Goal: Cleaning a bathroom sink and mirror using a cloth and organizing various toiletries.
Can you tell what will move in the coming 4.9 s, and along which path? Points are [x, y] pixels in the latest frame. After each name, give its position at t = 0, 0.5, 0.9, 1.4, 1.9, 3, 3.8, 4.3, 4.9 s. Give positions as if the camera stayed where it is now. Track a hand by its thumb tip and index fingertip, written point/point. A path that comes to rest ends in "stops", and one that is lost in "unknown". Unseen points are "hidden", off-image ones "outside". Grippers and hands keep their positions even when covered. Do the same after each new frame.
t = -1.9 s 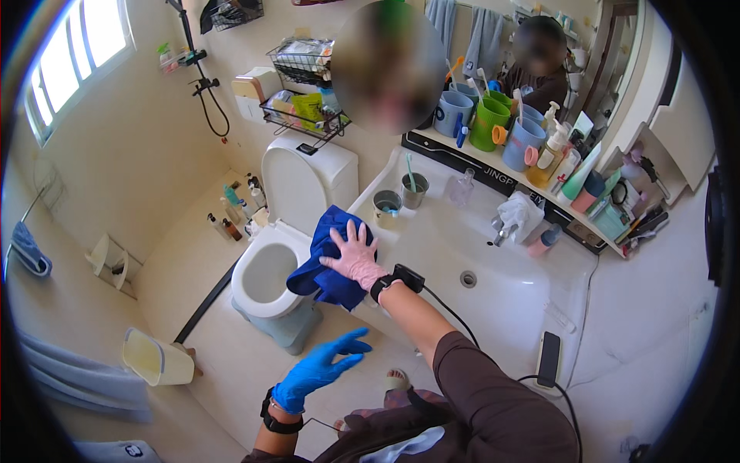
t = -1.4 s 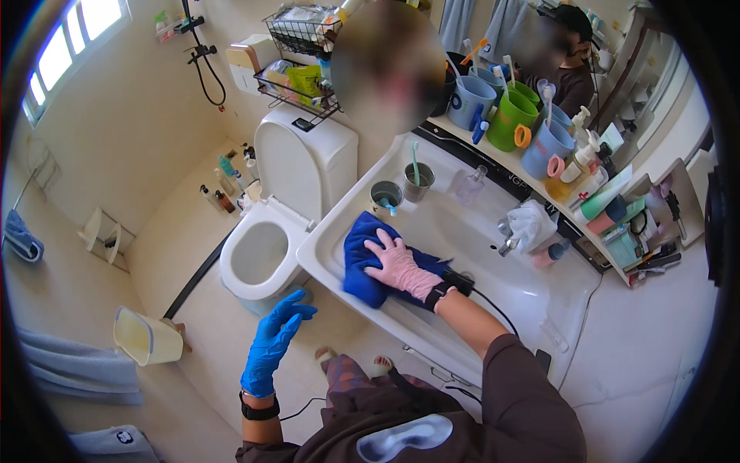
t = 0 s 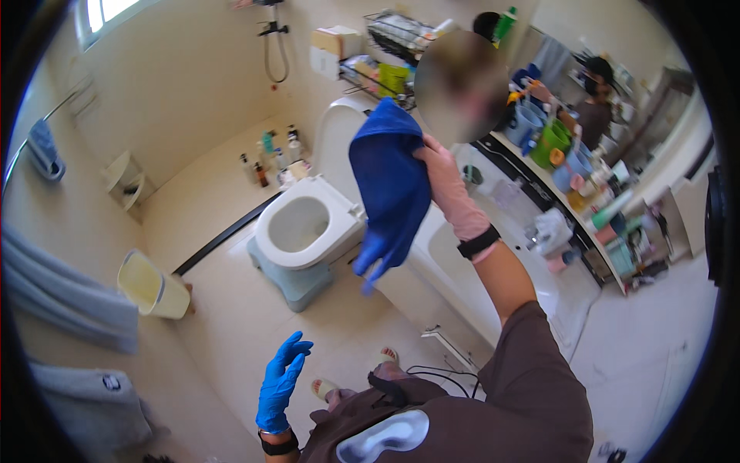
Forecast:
blue cloth: [388, 185] [397, 243] [421, 249] [419, 232] [431, 237] stops
black cup with orange toothbrush: [510, 111] [510, 111] [510, 111] [510, 111] [510, 111] [491, 126] [485, 278] [479, 285] [475, 290]
blue toothbrush cup with dark blue handle: [524, 124] [524, 124] [524, 124] [524, 124] [524, 124] [536, 188] [505, 296] [502, 300] [517, 288]
left hand: [304, 357]/[300, 336] [337, 275]/[337, 254] [438, 210]/[431, 167] [432, 169]/[431, 142] [468, 116]/[465, 100] [448, 132]/[446, 130] [457, 284]/[459, 277] [451, 288]/[456, 283] [452, 293]/[454, 288]
right hand: [415, 156]/[404, 142] [391, 249]/[400, 231] [411, 247]/[410, 231] [431, 261]/[433, 233] [543, 182]/[551, 185] [545, 228]/[544, 229] [501, 323]/[503, 325] [499, 326]/[500, 328] [530, 300]/[537, 298]

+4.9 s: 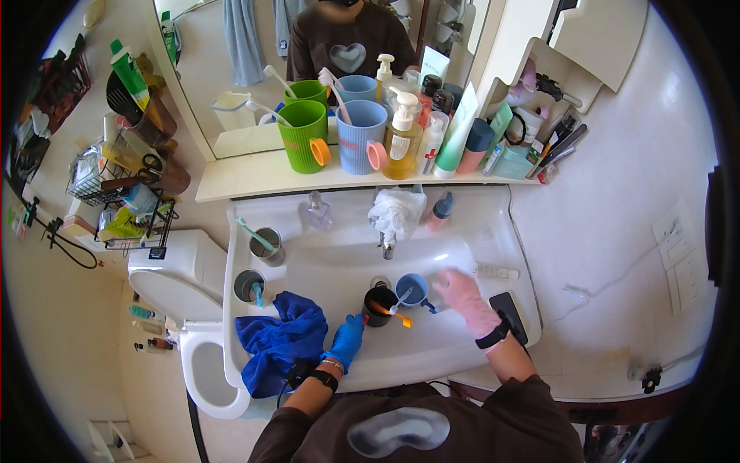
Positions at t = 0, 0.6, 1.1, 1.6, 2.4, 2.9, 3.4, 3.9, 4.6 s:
blue toothbrush cup with pink handle: [362, 137] [360, 136] [357, 136] [478, 244] [490, 240] [500, 241] [489, 247] stops
green toothbrush cup with orange handle: [304, 137] [304, 137] [304, 137] [301, 130] [257, 211] [237, 336] [240, 325] [231, 339] [242, 335]
yellow pump bottle: [401, 142] [401, 142] [401, 142] [401, 142] [401, 142] [401, 142] [401, 142] [398, 140] [504, 286]
left hand: [362, 328]/[359, 322] [373, 336]/[362, 326] [308, 161]/[296, 148] [321, 147]/[311, 149] [235, 263]/[238, 259] [238, 375]/[235, 373] [238, 359]/[238, 360] [235, 374]/[230, 373] [235, 370]/[234, 361]
right hand: [436, 285]/[441, 272] [370, 146]/[383, 147] [383, 145]/[397, 153] [505, 263]/[506, 265] [500, 257]/[504, 260] [511, 260]/[523, 252] [463, 177]/[476, 142] [388, 97]/[399, 89] [519, 269]/[525, 264]

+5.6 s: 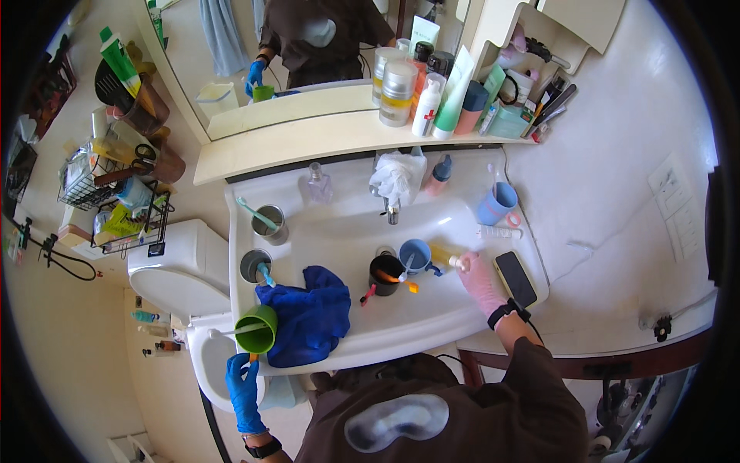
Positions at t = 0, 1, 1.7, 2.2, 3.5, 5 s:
green and white tube: [452, 95] [452, 95] [492, 115] [464, 218] [413, 237] [413, 237]
white spray bottle with red cross: [427, 105] [427, 105] [429, 89] [368, 231] [356, 246] [402, 249]
left hand: [255, 363]/[249, 357] [416, 151]/[386, 100] [443, 97]/[419, 75] [371, 220]/[360, 198] [360, 251]/[347, 234] [436, 230]/[450, 224]
right hand: [459, 269]/[463, 259] [478, 145]/[487, 127] [493, 97]/[495, 115] [462, 214]/[467, 222] [452, 194]/[446, 185] [404, 179]/[400, 165]

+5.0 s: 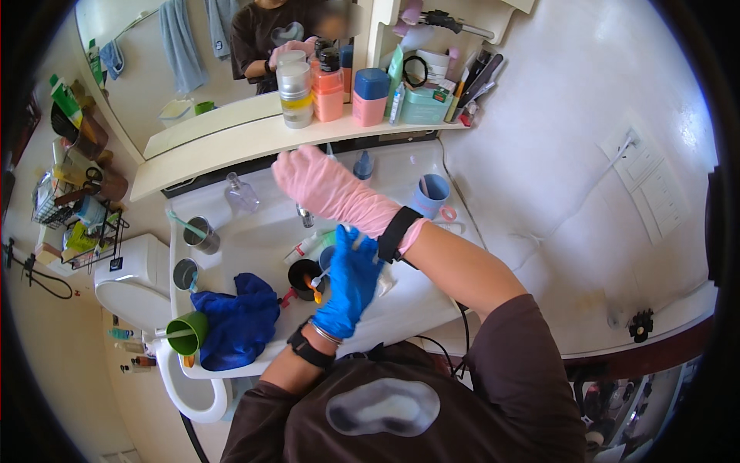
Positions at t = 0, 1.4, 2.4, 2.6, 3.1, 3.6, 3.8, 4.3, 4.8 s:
left hand: [339, 229]/[361, 221] [245, 188]/[259, 171] [281, 160]/[290, 150] [313, 184]/[316, 172] [285, 175]/[288, 156] [254, 161]/[263, 138] [234, 124]/[234, 110] [277, 106]/[247, 65] [310, 105]/[283, 66]
right hand: [294, 179]/[287, 165] [307, 280]/[311, 262] [285, 333]/[260, 304] [258, 317]/[247, 294] [245, 289]/[231, 281] [237, 286]/[212, 299] [233, 284]/[208, 295] [291, 140]/[303, 104] [319, 83]/[317, 41]

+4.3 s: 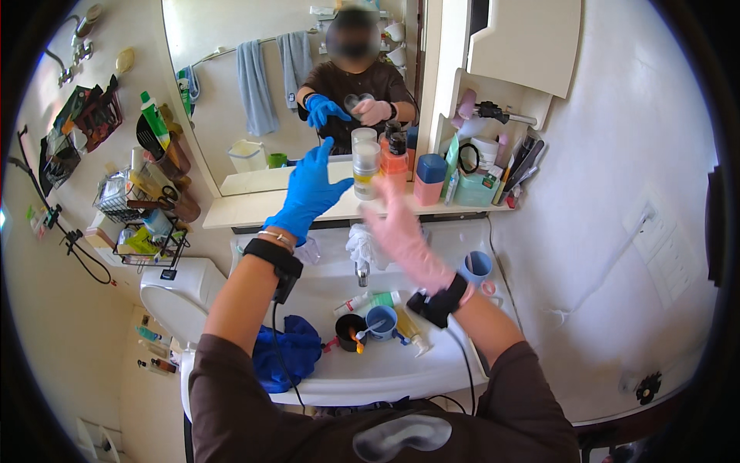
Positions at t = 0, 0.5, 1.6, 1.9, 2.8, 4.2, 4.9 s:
clear bottle with yellow band: [367, 169] [368, 158] [313, 300] [321, 299] [342, 303] hidden hidden
coral bottle with black cap: [395, 162] [390, 167] [428, 294] [420, 293] [398, 295] [406, 299] [406, 299]
left hand: [352, 178]/[329, 137] [378, 180]/[358, 141] [319, 317]/[305, 282] [327, 311]/[312, 280] [341, 316]/[335, 290] [405, 220]/[397, 178] [429, 191]/[406, 150]
right hand: [362, 212]/[375, 182] [388, 161]/[388, 122] [427, 304]/[427, 278] [417, 304]/[415, 283] [397, 305]/[388, 290] [456, 184]/[471, 165] [465, 183]/[476, 162]

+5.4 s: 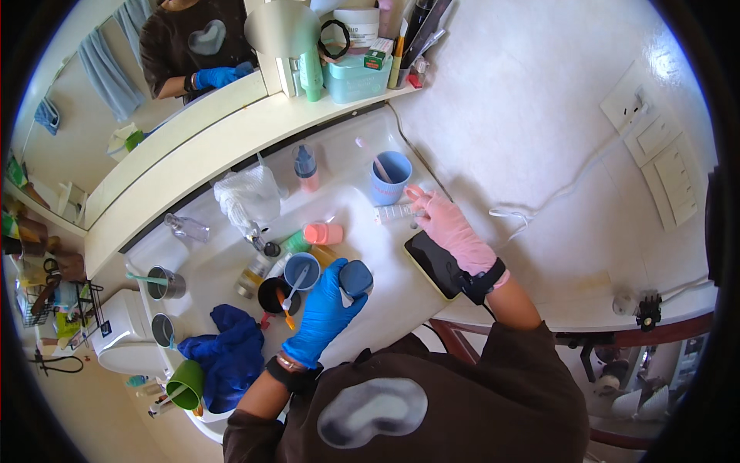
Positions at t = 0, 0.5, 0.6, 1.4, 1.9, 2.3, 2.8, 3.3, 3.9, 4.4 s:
pink bottle with blue cap: [354, 281] [343, 285] [342, 285] hidden hidden hidden [325, 292] stops
black smartphone: [435, 263] [435, 263] [435, 263] [433, 254] [466, 245] [463, 244] [457, 250] [462, 269] stops
left hand: [364, 296]/[341, 259] [346, 298]/[338, 271] [345, 298]/[336, 271] [340, 291]/[330, 270] [341, 291]/[331, 265] [355, 290]/[344, 260] [302, 316]/[279, 276] [196, 363]/[172, 332] [184, 409]/[165, 379] [153, 446]/[132, 414]
right hand: [422, 217]/[415, 202] [420, 215]/[412, 189] [420, 216]/[412, 188] [424, 277]/[443, 235] [453, 265]/[481, 237] [452, 265]/[479, 239] [437, 260]/[459, 227] [276, 209]/[285, 186] [245, 130]/[238, 139] unknown

